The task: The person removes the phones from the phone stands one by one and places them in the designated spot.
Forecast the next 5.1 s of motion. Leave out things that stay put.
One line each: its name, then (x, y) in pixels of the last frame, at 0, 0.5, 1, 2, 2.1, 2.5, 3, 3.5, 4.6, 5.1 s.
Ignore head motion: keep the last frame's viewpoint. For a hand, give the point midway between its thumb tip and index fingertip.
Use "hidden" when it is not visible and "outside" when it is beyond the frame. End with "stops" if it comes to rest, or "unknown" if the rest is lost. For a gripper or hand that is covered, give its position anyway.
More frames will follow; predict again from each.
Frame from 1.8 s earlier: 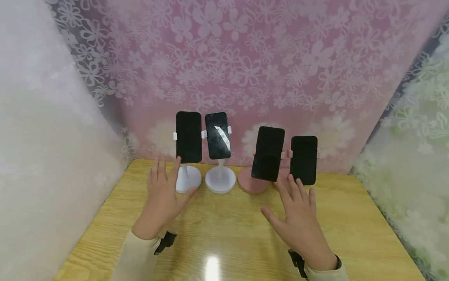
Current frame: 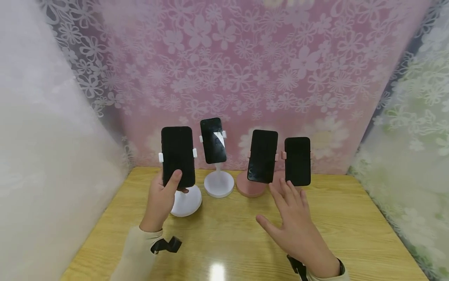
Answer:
black smartphone: (178, 157) (212, 191) (244, 207) (238, 209) (238, 210) (238, 210) (238, 210) (239, 208) stops
white phone stand: (184, 193) (214, 227) (231, 230) (228, 237) (228, 237) (227, 237) (227, 237) (225, 235) (225, 233) (224, 230)
left hand: (188, 171) (219, 205) (246, 220) (224, 205) (224, 205) (223, 206) (225, 202) (227, 202) (228, 203) (227, 206)
right hand: (267, 199) (258, 204) (263, 208) stops

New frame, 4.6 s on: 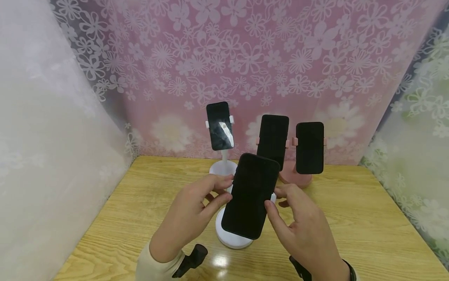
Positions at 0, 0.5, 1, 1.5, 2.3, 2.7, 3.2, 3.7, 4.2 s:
right hand: (274, 199) (273, 197) (274, 193) (274, 192) (274, 189) stops

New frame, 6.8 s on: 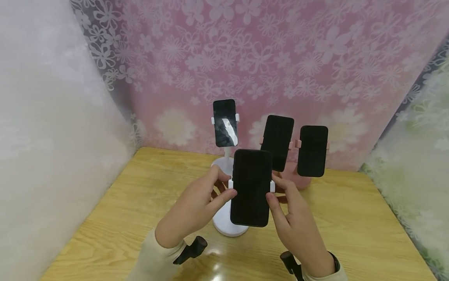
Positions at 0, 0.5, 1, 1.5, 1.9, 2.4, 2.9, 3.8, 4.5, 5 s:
right hand: (272, 185) (274, 187) (279, 191) (277, 188) (275, 185) (274, 185) (274, 184) (244, 159) (237, 162) (238, 160)

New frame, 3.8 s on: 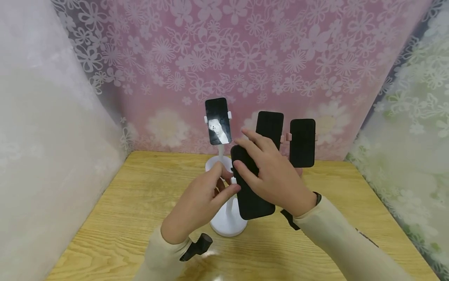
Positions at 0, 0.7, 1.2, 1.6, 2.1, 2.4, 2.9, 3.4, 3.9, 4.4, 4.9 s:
black smartphone: (253, 182) (252, 184) (253, 184) (252, 184) (251, 186) (253, 188) (255, 191) (253, 191) (253, 190) (254, 192) (254, 193)
right hand: (240, 153) (234, 156) (234, 155) (234, 155) (231, 158) (234, 160) (236, 161) (236, 160) (235, 159) (236, 161) (237, 162)

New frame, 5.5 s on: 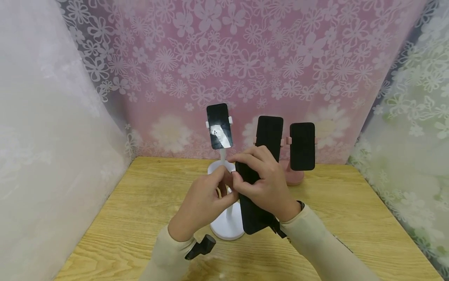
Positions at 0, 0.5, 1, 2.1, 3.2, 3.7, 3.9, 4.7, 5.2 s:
black smartphone: (255, 195) (255, 196) (256, 196) (284, 229) (311, 226) (309, 225) (308, 223) (308, 220) (308, 220)
right hand: (237, 166) (238, 167) (237, 169) (271, 212) (294, 202) (292, 207) (292, 206) (295, 174) (293, 191)

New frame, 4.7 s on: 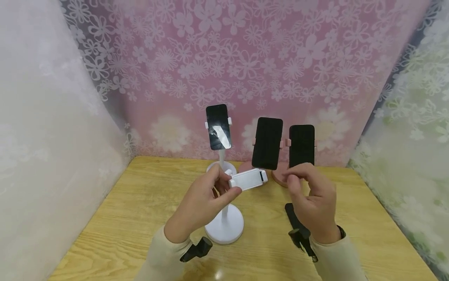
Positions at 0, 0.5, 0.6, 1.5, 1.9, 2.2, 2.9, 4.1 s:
right hand: (292, 176) (290, 193) (289, 193) (286, 189) (285, 190) (283, 191) (281, 191) (289, 193)

